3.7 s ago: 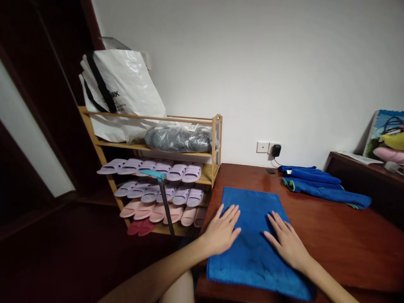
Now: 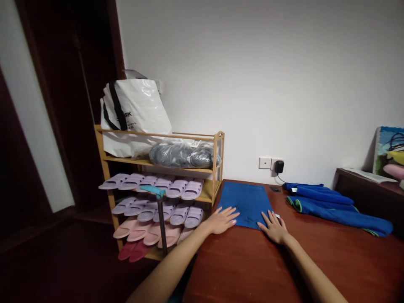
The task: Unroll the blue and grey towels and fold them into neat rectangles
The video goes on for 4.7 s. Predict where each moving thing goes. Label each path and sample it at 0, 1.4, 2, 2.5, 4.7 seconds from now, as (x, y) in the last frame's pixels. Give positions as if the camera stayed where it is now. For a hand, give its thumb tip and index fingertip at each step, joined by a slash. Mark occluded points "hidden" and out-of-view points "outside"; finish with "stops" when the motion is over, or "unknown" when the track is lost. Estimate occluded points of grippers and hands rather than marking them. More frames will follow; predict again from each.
large blue towel with green trim: (339, 216) (339, 216) (329, 211) (341, 222) hidden
left hand: (236, 222)/(240, 215) (232, 211)/(232, 202) (231, 206)/(230, 198) (230, 205)/(230, 197) (258, 254)/(268, 243)
right hand: (258, 223)/(263, 213) (255, 215)/(259, 207) (304, 214)/(301, 207) (313, 223)/(310, 223) unknown

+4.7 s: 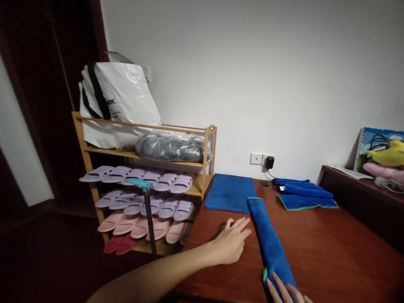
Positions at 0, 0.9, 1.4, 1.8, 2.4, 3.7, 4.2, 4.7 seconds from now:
large blue towel with green trim: hidden (267, 256) (271, 261) (275, 262) (283, 260) (276, 256) (295, 257) (307, 259)
left hand: (242, 244)/(252, 234) (270, 302)/(270, 269) outside/(274, 291) (284, 284)/(284, 276) (279, 271)/(277, 247) (233, 236)/(236, 220) (226, 214)/(222, 203) (224, 214)/(223, 204)

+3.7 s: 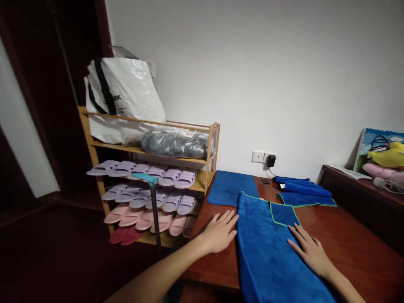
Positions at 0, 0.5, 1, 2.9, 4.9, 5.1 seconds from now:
large blue towel with green trim: (276, 248) (293, 250) (304, 252) (287, 253) (273, 254) (270, 249)
left hand: (236, 229)/(238, 214) (228, 209)/(225, 199) (227, 209)/(226, 199) (209, 213)/(205, 216) (208, 249)/(201, 256) (218, 216)/(218, 210)
right hand: (290, 242)/(288, 226) (315, 252)/(309, 234) (331, 237)/(331, 237) (357, 258)/(345, 245) unknown

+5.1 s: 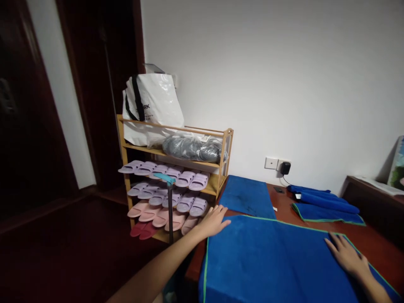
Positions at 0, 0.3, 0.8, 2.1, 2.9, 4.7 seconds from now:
large blue towel with green trim: (284, 263) (282, 258) (285, 266) (278, 255) (273, 240) (286, 247)
left hand: (229, 222)/(229, 215) (226, 225)/(224, 222) (219, 217)/(221, 211) (222, 197)/(218, 201) (227, 187)/(228, 186) (222, 271)/(233, 246)

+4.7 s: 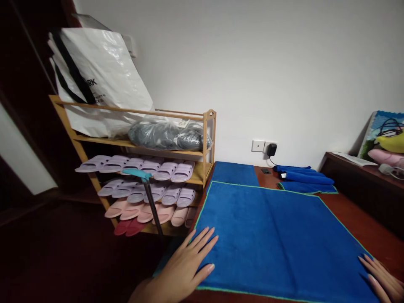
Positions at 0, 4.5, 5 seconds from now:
large blue towel with green trim: (275, 231) (284, 211) (283, 208)
left hand: (211, 266)/(221, 239) (217, 147)/(215, 145) (203, 145)/(201, 145)

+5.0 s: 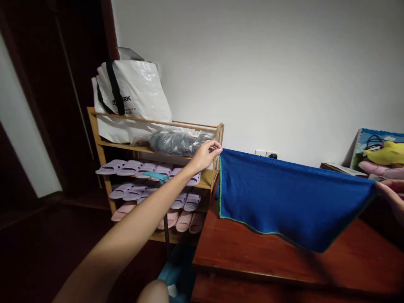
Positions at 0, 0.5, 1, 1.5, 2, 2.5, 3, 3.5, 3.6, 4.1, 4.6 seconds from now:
large blue towel with green trim: (284, 198) (296, 223) (274, 257) (257, 237) (253, 230) stops
left hand: (222, 150)/(221, 151) (216, 162)/(212, 159) (212, 197)/(204, 196) (213, 191)/(212, 190) (217, 186)/(219, 185) (248, 201)/(247, 192) (244, 199)/(240, 190) (239, 200)/(232, 190) (239, 201)/(231, 191) (239, 201)/(232, 192) (245, 210)/(243, 198)

